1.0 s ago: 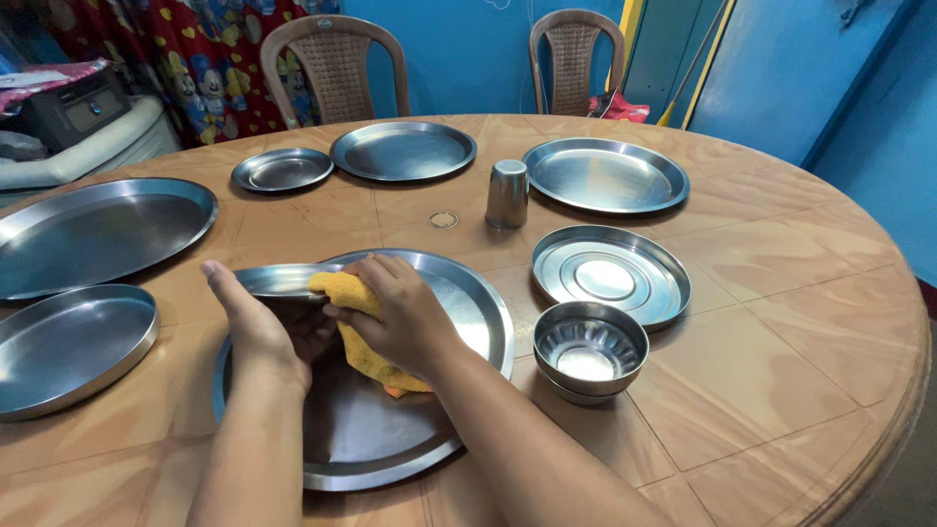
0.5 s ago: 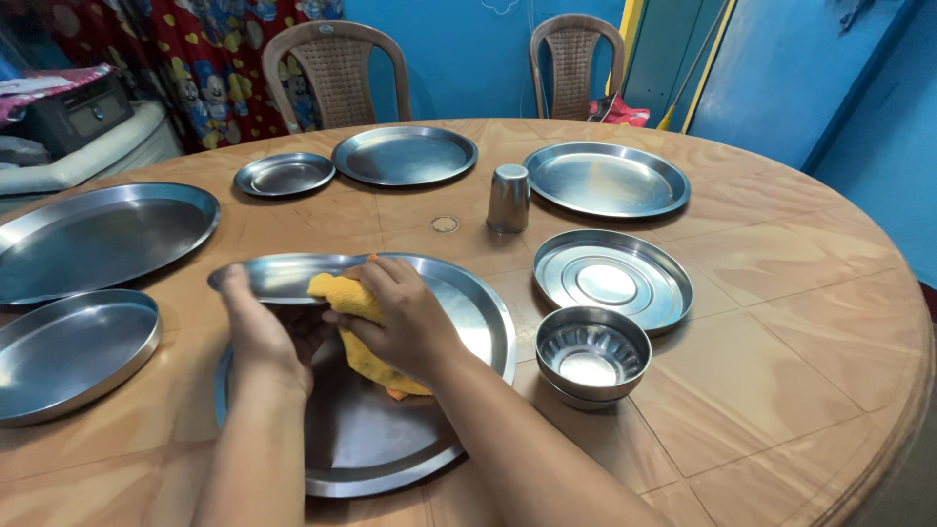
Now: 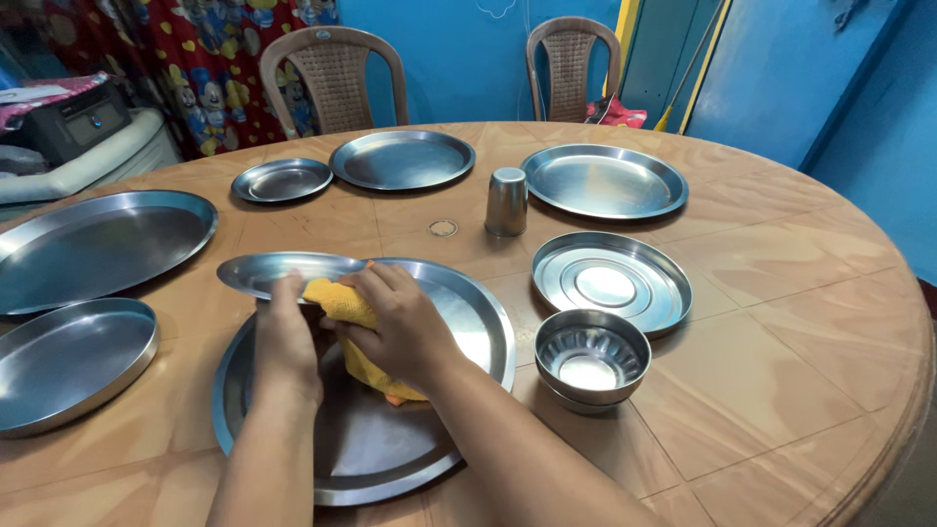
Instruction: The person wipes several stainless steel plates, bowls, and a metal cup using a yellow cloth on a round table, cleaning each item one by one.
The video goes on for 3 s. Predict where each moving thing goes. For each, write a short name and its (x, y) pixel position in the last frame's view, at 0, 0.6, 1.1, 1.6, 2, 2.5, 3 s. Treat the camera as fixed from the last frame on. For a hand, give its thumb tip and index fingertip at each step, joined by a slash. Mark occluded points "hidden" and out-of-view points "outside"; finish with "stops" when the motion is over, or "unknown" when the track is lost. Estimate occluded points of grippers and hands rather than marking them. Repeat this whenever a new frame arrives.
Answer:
left hand: (296, 267)/(316, 266) (276, 272)/(317, 272) (300, 264)/(330, 271) (307, 267)/(328, 266) (226, 280)/(305, 279) (218, 280)/(307, 280) (219, 277)/(284, 273)
right hand: (338, 326)/(346, 281) (345, 331)/(345, 282) (341, 320)/(352, 276) (354, 313)/(360, 267) (336, 327)/(346, 284) stops

